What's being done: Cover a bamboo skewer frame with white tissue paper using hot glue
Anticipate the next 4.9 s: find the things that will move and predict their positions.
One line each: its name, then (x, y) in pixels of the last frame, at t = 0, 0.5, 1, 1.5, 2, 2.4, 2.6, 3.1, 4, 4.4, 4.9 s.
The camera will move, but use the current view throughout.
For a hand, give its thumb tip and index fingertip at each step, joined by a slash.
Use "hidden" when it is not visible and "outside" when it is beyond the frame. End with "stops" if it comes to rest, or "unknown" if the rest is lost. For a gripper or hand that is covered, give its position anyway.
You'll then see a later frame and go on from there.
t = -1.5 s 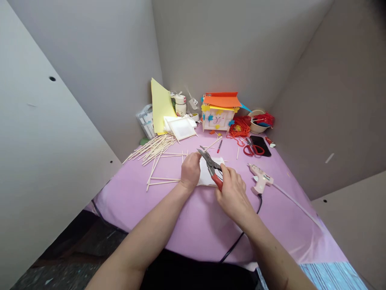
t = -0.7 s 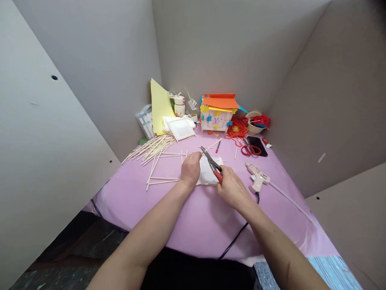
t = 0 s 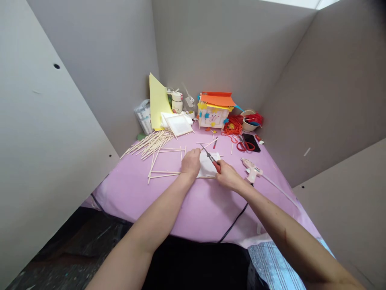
red-handled pruning shears: (213, 161) (216, 160) (216, 158) (230, 142) (213, 142) (219, 145) stops
skewer frame covered with white tissue: (207, 167) (207, 167) (207, 167) (207, 167) (207, 167) (207, 167) (207, 167) (212, 160) stops
short bamboo skewer: hidden hidden hidden (198, 160) (196, 159) hidden hidden hidden (207, 175) (213, 173) (215, 173)
short bamboo skewer: hidden hidden hidden hidden hidden (216, 166) (216, 168) (217, 173) (205, 166) (207, 170) hidden
left hand: (198, 155)/(200, 155) (200, 156)/(202, 157) (199, 155)/(202, 155) (201, 148)/(203, 153) (200, 146)/(202, 150) (216, 166)/(216, 169) (217, 172)/(216, 175) (218, 173)/(219, 176) (204, 166)/(204, 168) (206, 170)/(207, 172) (206, 171)/(207, 174)
right hand: (217, 174)/(214, 167) (222, 176)/(216, 168) (223, 175)/(218, 169) (231, 154)/(230, 145) (213, 147)/(217, 139) (218, 149)/(216, 144) (221, 159)/(218, 155) (224, 166)/(220, 163) (221, 173)/(222, 178) (229, 166)/(226, 168) (227, 169)/(224, 173)

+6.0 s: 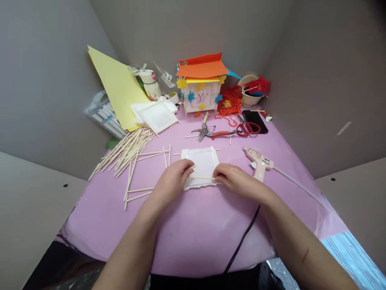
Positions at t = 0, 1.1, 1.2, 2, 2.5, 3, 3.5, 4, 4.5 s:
short bamboo skewer: (201, 178) (197, 153) (197, 154) (198, 153) stops
short bamboo skewer: hidden (184, 147) (184, 147) (185, 148) (184, 146) (185, 143) (192, 160) (200, 179) (200, 179)
left hand: (190, 169)/(193, 169) (185, 154)/(186, 153) (185, 154)/(186, 153) (185, 154)/(186, 154) (186, 154)/(186, 153) (186, 149)/(188, 149) (210, 172)/(214, 167) (198, 151)/(200, 146) (194, 151)/(197, 147)
right hand: (219, 177)/(216, 182) (208, 151)/(206, 153) (211, 150)/(208, 150) (214, 150)/(210, 148) (214, 150)/(212, 145) (218, 148)/(217, 144) (230, 155)/(227, 155) (258, 169)/(266, 185) (256, 168)/(257, 165)

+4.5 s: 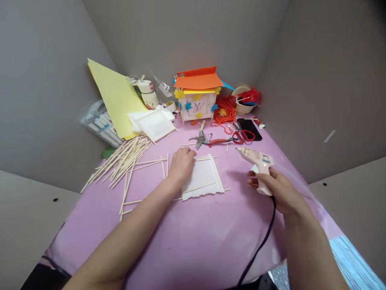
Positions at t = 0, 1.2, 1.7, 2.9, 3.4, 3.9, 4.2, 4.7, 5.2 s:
pink hot glue gun: (258, 160) (227, 158) (220, 158) (205, 156) (205, 156) (208, 156) (201, 156) stops
left hand: (193, 159)/(196, 155) (196, 164)/(199, 160) (194, 175)/(199, 165) (190, 177)/(188, 164) (191, 177)/(187, 163) (189, 177)/(186, 166) stops
right hand: (254, 175)/(254, 173) (220, 167)/(220, 173) (214, 168)/(216, 176) (203, 167)/(205, 172) (203, 167)/(204, 173) (204, 168)/(204, 171) (200, 168)/(201, 174) stops

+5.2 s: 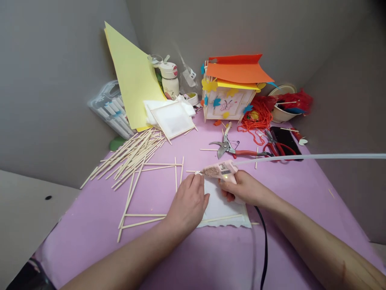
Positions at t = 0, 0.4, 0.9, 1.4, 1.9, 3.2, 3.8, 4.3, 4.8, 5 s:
pink hot glue gun: (222, 171) (221, 172) (221, 172) (223, 173) (224, 174) (236, 176) (240, 179) (251, 177) stops
left hand: (207, 193)/(204, 178) (207, 193)/(206, 181) (207, 192)/(205, 179) (207, 193)/(206, 178) (207, 193)/(205, 178) (206, 193)/(204, 179) (207, 192)/(205, 180) (215, 187)/(220, 176) (219, 184)/(227, 172) (218, 185)/(227, 173)
right hand: (221, 185)/(224, 196) (220, 185)/(222, 196) (221, 185)/(224, 199) (222, 187)/(225, 200) (224, 187)/(227, 201) (235, 190)/(238, 204) (239, 192)/(242, 208) (246, 187)/(249, 202) (247, 185)/(250, 199) (247, 184)/(252, 200)

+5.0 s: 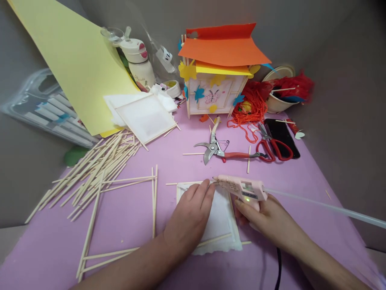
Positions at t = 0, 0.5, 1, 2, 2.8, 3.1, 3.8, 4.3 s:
pink hot glue gun: (245, 191) (239, 192) (239, 192) (236, 192) (242, 192) (244, 193) (247, 193) (259, 191)
left hand: (204, 203)/(214, 187) (204, 208)/(213, 193) (204, 208)/(212, 194) stops
right hand: (237, 202)/(243, 221) (235, 204)/(238, 220) (234, 205)/(238, 219) (232, 204)/(235, 221) (239, 207)/(241, 224) (240, 207)/(241, 222) (240, 203)/(243, 223) (246, 204)/(249, 222)

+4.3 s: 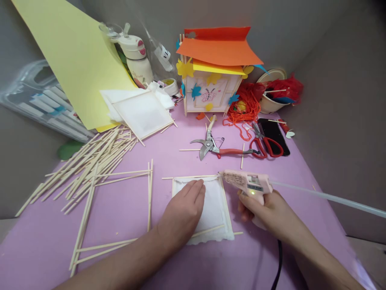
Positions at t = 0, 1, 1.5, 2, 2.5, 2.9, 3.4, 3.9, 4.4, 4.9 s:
pink hot glue gun: (250, 184) (248, 184) (251, 182) (254, 182) (248, 187) (246, 189) (245, 190) (245, 191) (246, 192) (301, 197)
left hand: (199, 198)/(206, 189) (214, 204)/(223, 189) (221, 194)/(220, 192) (218, 201)/(219, 193) (218, 207)/(220, 193) (218, 207)/(220, 193) (218, 207)/(221, 192) (218, 207)/(221, 193) (218, 207)/(221, 193) (213, 206)/(220, 200)
right hand: (238, 195)/(241, 212) (239, 195)/(241, 210) (240, 191)/(242, 206) (241, 191)/(243, 207) (242, 202)/(245, 213) (241, 202)/(242, 215) (240, 202)/(241, 216) (241, 203)/(247, 220) (242, 202)/(248, 221) (287, 202)/(280, 194)

